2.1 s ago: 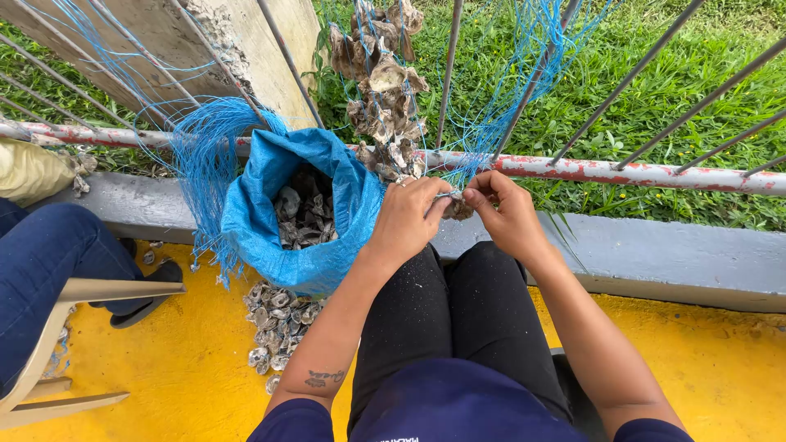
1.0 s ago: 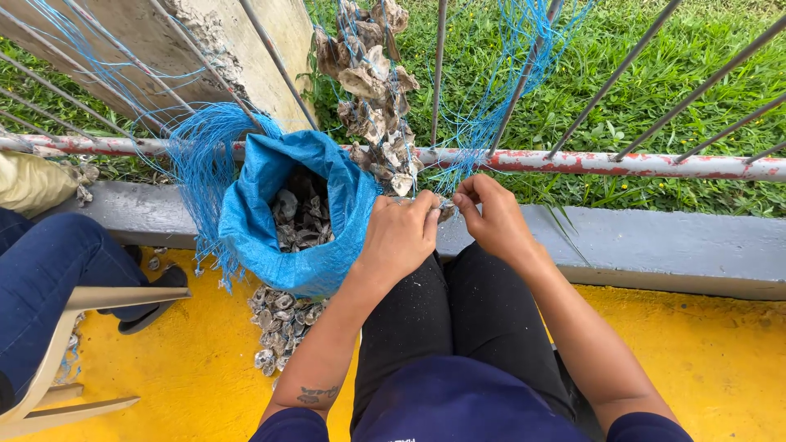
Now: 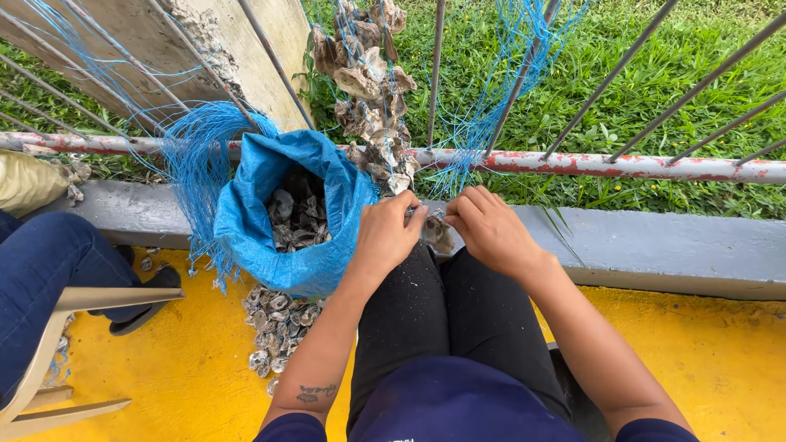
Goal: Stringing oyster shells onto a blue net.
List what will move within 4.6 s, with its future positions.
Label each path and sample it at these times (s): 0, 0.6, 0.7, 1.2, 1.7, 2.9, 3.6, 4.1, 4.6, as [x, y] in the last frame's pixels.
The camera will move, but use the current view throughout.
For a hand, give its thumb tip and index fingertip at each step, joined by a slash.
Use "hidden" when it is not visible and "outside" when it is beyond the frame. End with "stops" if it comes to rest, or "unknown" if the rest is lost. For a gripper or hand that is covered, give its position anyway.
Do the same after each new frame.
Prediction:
brown-grey oyster shell: [437, 233] [444, 233] [445, 232] [450, 228] [452, 228] hidden hidden [438, 236] [431, 207]
left hand: [427, 209]/[417, 208] [441, 212]/[443, 213] [444, 220]/[445, 214] [450, 217]/[445, 213] [451, 218]/[448, 212] [448, 217]/[444, 211] [442, 214]/[441, 211] stops
right hand: [447, 221]/[454, 214] [447, 210]/[456, 209] [448, 208]/[455, 205] [444, 210]/[450, 206] [454, 204]/[462, 199] [455, 215]/[460, 213] [454, 219]/[459, 214] [452, 217]/[454, 210] [449, 218]/[449, 213]

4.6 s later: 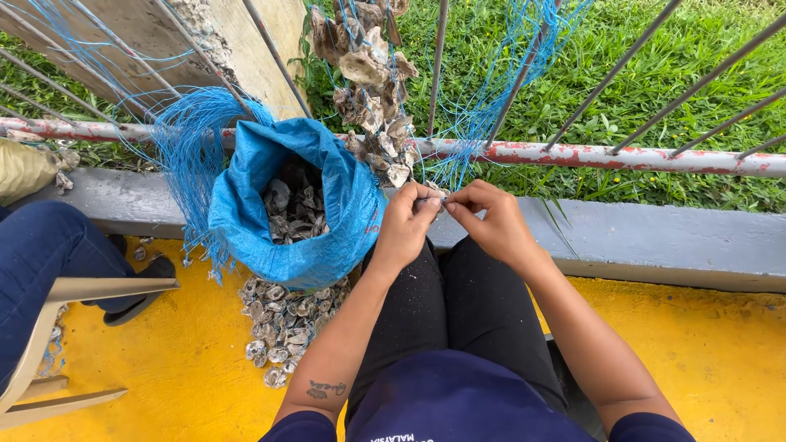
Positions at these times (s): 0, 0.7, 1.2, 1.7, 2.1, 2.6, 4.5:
brown-grey oyster shell: [431, 196] [442, 226] [439, 206] [457, 237] hidden hidden hidden
left hand: [438, 201]/[437, 202] [440, 206]/[431, 206] [438, 215]/[428, 220] [444, 213]/[437, 218] [442, 231]/[444, 224] [446, 229]/[448, 210] outside
right hand: [450, 208]/[449, 202] [452, 209]/[455, 207] [456, 214]/[459, 210] [450, 232]/[453, 213] [448, 240]/[453, 235] [446, 231]/[446, 219] [458, 273]/[455, 274]

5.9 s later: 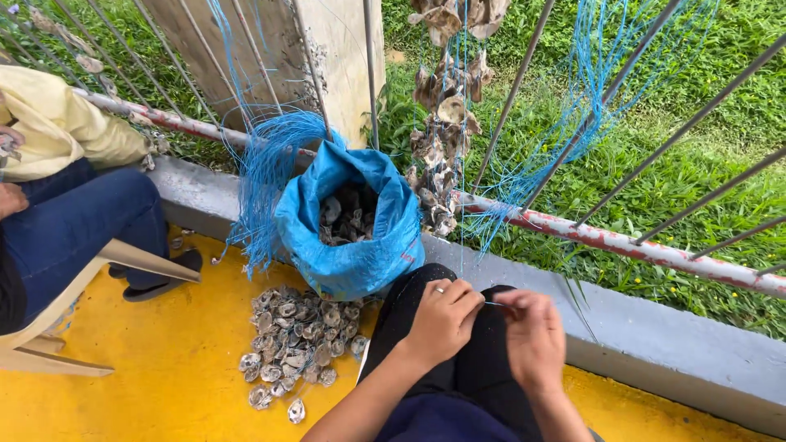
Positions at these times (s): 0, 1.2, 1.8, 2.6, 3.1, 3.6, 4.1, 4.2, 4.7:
round whitish oyster shell: hidden hidden hidden [355, 230] [358, 209] [364, 224] stops
long thin blue string: [491, 303] [514, 311] [503, 300] [502, 303] [501, 306] [498, 306] [497, 305] [497, 304] [491, 301]
left hand: [476, 305]/[477, 301] [345, 216]/[346, 213] [355, 239]/[350, 232] [353, 224]/[344, 215] [353, 210]/[351, 201] [342, 229]/[346, 221] [342, 241]/[342, 240] [340, 240]/[341, 238] [352, 243]/[349, 231]
right hand: [535, 304]/[519, 301] [568, 319]/[558, 318] [545, 301]/[536, 301] [539, 305]/[531, 303] [534, 309]/[527, 306] [529, 307]/[522, 304] [528, 306]/[522, 304] [527, 307]/[521, 304] [521, 305]/[515, 302]

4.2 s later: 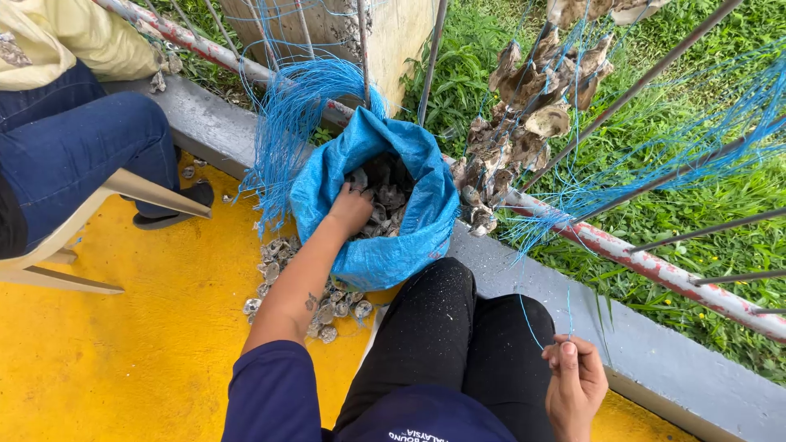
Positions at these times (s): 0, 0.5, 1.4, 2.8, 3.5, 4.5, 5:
pale oval oyster shell: hidden [356, 181] [394, 172] [501, 174] [513, 179] [528, 188] [552, 217]
long thin blue string: [533, 333] [526, 328] [545, 310] [561, 225] [566, 227] [575, 228] [574, 227]
left hand: [363, 211]/[363, 207] [375, 216]/[373, 201] [390, 179]/[381, 161] [492, 176]/[490, 166] [511, 189]/[540, 175] [523, 189]/[549, 173] [543, 206]/[547, 200]
right hand: [569, 346]/[561, 340] [561, 342]/[554, 335] [577, 318]/[570, 311] [579, 246]/[577, 234] [586, 244]/[586, 235] [594, 247]/[594, 238] [581, 243]/[581, 232]

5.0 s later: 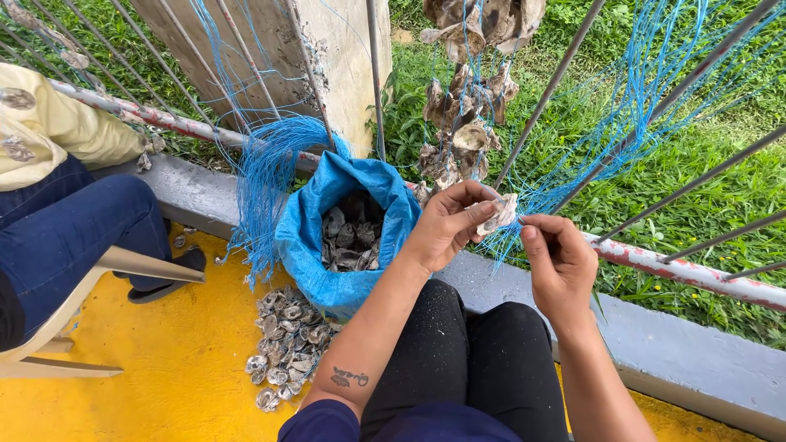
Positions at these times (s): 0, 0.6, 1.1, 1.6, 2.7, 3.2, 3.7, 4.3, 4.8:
pale oval oyster shell: [497, 214] [509, 234] [511, 243] [516, 233] [508, 67] [495, 26] [477, 17] [482, 6] outside
long thin blue string: [518, 219] [503, 203] [490, 214] [567, 260] [561, 260] [563, 188] [574, 156] [569, 148] [537, 128]
left hand: [488, 205]/[491, 200] [502, 225]/[504, 218] [521, 247]/[510, 217] [523, 244]/[512, 231] [513, 69]/[493, 72] [498, 29]/[481, 10] [479, 12]/[472, 1] [484, 5]/outside outside
right hand: [527, 231]/[526, 222] [535, 231]/[525, 201] [512, 229]/[516, 228] [633, 307]/[628, 304] [682, 399]/[669, 402] [768, 382]/[756, 385] outside outside outside

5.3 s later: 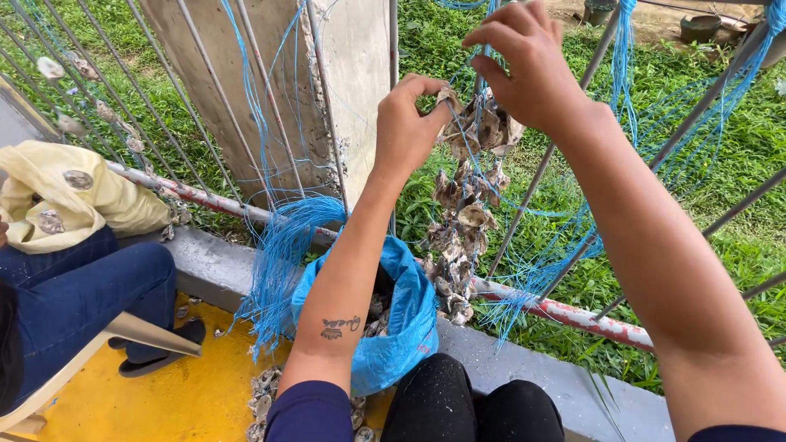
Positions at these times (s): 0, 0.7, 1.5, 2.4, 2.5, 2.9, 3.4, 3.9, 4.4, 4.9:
pale oval oyster shell: [447, 102] [446, 113] [452, 118] [452, 120] [453, 122] [454, 121] [463, 120] [467, 125] [463, 129] [457, 121]
long thin blue string: [516, 205] [510, 179] [506, 205] [492, 218] [510, 228] [504, 260] [457, 330] [445, 359] [442, 368] hidden
left hand: [450, 104]/[443, 89] [453, 106]/[453, 97] [459, 114]/[457, 106] [454, 112]/[453, 107] [454, 111]/[453, 106] [455, 110]/[453, 108] [465, 110]/[463, 110] [470, 116]/[469, 113] [467, 121]/[468, 115] [456, 161]/[439, 110]
right hand: [480, 63]/[475, 51] [465, 80]/[457, 76] [496, 64]/[493, 73] [511, 255]/[511, 271] [538, 276]/[533, 290] [537, 341]/[531, 353] outside/[456, 439] outside outside [507, 398]/[501, 378]

